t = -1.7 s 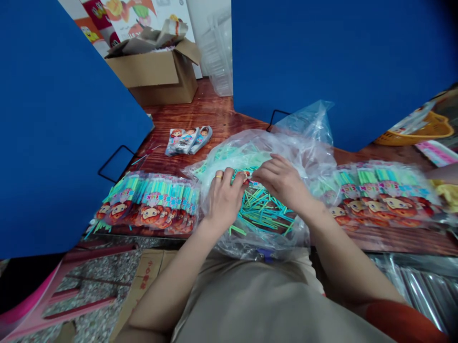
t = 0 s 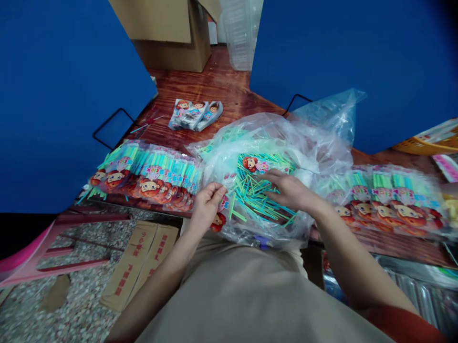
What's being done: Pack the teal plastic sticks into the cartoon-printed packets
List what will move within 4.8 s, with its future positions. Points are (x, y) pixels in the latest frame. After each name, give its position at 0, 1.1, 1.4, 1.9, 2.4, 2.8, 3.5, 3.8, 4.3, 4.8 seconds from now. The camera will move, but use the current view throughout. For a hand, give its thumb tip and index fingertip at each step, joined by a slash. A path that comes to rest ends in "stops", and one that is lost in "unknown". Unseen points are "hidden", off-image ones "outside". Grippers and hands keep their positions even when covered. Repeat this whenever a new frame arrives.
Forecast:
cartoon-printed packet: (223, 207) (220, 207) (222, 207) (229, 207) (239, 206) (244, 205) (247, 202) (248, 204) stops
bunch of teal plastic sticks: hidden hidden (265, 174) (275, 171) (275, 173) (278, 175) (275, 176) (279, 169) (279, 171) (277, 173)
left hand: (227, 188)/(225, 195) (221, 191)/(221, 197) (225, 191)/(225, 195) (233, 190)/(233, 194) (247, 191)/(246, 195) (253, 191)/(249, 195) (251, 192)/(251, 195) (253, 192)/(252, 195) (255, 192)/(252, 196) (257, 193)/(253, 194)
right hand: (267, 191)/(257, 180) (251, 187)/(249, 188) (254, 180)/(262, 182) (261, 177)/(266, 172) (269, 164)/(277, 161) (275, 163)/(283, 159) (272, 164)/(275, 164) (273, 163)/(279, 161) (272, 165)/(280, 164) (268, 169)/(271, 172)

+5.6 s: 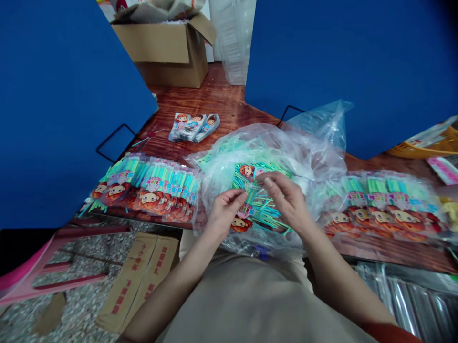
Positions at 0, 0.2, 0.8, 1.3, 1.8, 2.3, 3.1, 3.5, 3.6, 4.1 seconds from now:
cartoon-printed packet: (245, 209) (244, 209) (244, 208) (230, 206) (221, 200) (228, 204) (249, 214) (257, 218) (258, 220) (262, 213)
bunch of teal plastic sticks: hidden hidden hidden hidden hidden (281, 182) (284, 195) (288, 203) (282, 206) hidden
left hand: (250, 195)/(248, 196) (249, 196)/(246, 196) (252, 196)/(249, 197) (235, 191)/(228, 192) (222, 187)/(218, 190) (230, 192)/(228, 194) (256, 202)/(252, 204) (264, 203)/(259, 206) (266, 203)/(261, 205) (271, 212)/(260, 210)
right hand: (264, 184)/(255, 180) (266, 183)/(259, 181) (260, 185)/(257, 191) (258, 189)/(257, 189) (241, 194)/(243, 193) (274, 176)/(271, 178) (273, 191)/(263, 184) (276, 201)/(269, 182) (275, 202)/(267, 182) (275, 192)/(274, 174)

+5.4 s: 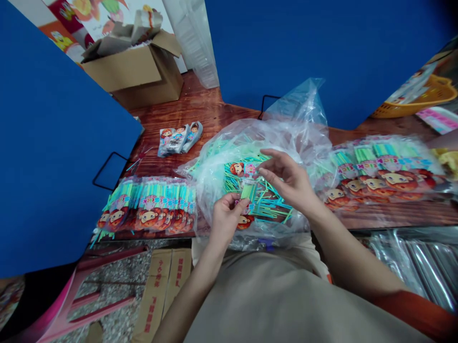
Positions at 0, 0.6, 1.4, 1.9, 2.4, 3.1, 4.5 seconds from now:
cartoon-printed packet: (247, 203) (244, 202) (239, 202) (236, 204) (236, 206) (238, 207) (240, 206)
left hand: (251, 200)/(243, 200) (246, 198)/(239, 199) (245, 198)/(238, 196) (243, 197)/(235, 191) (245, 199)/(234, 193) (241, 198)/(232, 191) (243, 198)/(235, 199)
right hand: (258, 177)/(256, 157) (241, 196)/(242, 169) (237, 194)/(243, 165) (238, 192)/(245, 164) (239, 194)/(245, 164) (237, 192)/(244, 164) (237, 193)/(243, 170)

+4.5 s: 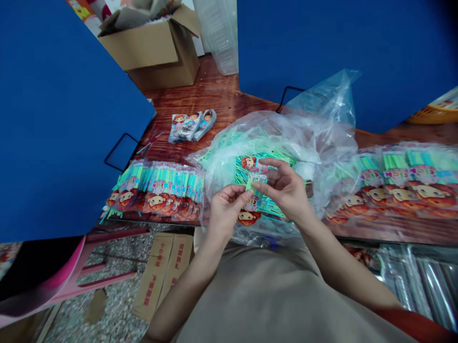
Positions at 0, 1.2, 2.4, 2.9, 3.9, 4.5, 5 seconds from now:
cartoon-printed packet: (252, 200) (231, 203) (244, 203) (245, 205) (249, 205) (252, 205) (254, 209)
few teal plastic sticks: hidden hidden (269, 161) (284, 157) (271, 170) (269, 174) hidden
left hand: (256, 193)/(247, 193) (233, 192)/(227, 194) (246, 193)/(241, 196) (248, 192)/(244, 196) (251, 191)/(246, 195) (255, 190)/(250, 195) (260, 194)/(254, 195)
right hand: (252, 187)/(259, 164) (255, 174)/(250, 175) (271, 157)/(279, 155) (288, 153)/(299, 150) (276, 165)/(287, 159) (275, 164)/(286, 157) (267, 185)/(266, 188)

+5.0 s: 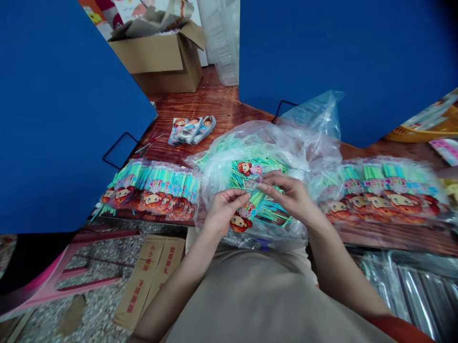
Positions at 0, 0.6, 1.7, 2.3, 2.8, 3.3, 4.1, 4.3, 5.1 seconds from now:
cartoon-printed packet: (247, 209) (251, 205) (243, 197) (240, 196) (239, 197) (246, 186) stops
left hand: (253, 195)/(248, 196) (258, 202)/(250, 199) (251, 196)/(239, 203) (249, 191)/(239, 196) (248, 193)/(241, 196) (254, 195)/(250, 193) (251, 191)/(246, 192) stops
right hand: (259, 187)/(258, 190) (258, 183)/(258, 179) (247, 180)/(250, 164) (255, 167)/(258, 155) (247, 177)/(250, 162) (258, 166)/(266, 155) (242, 186)/(250, 162) (242, 186)/(250, 163) (240, 191)/(250, 169)

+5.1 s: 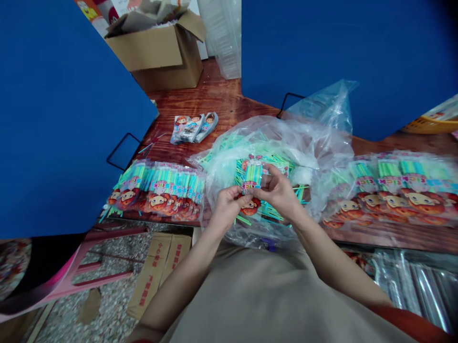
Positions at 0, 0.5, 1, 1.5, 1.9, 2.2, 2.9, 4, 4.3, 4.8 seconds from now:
cartoon-printed packet: (251, 186) (251, 185) (249, 184) (246, 194) (246, 202) stops
left hand: (259, 196)/(252, 195) (255, 193)/(247, 197) (253, 193)/(246, 195) (249, 188)/(243, 190) (252, 193)/(244, 196) (252, 195)/(245, 196) (254, 195)/(246, 195) (255, 199)/(247, 201) stops
right hand: (246, 193)/(256, 169) (245, 192)/(254, 168) (246, 191)/(255, 168) (249, 192)/(250, 181) (262, 173)/(257, 167) (258, 181)/(256, 175) (260, 179)/(261, 179) (262, 184)/(260, 177) (261, 185)/(258, 180) (262, 185)/(258, 182)

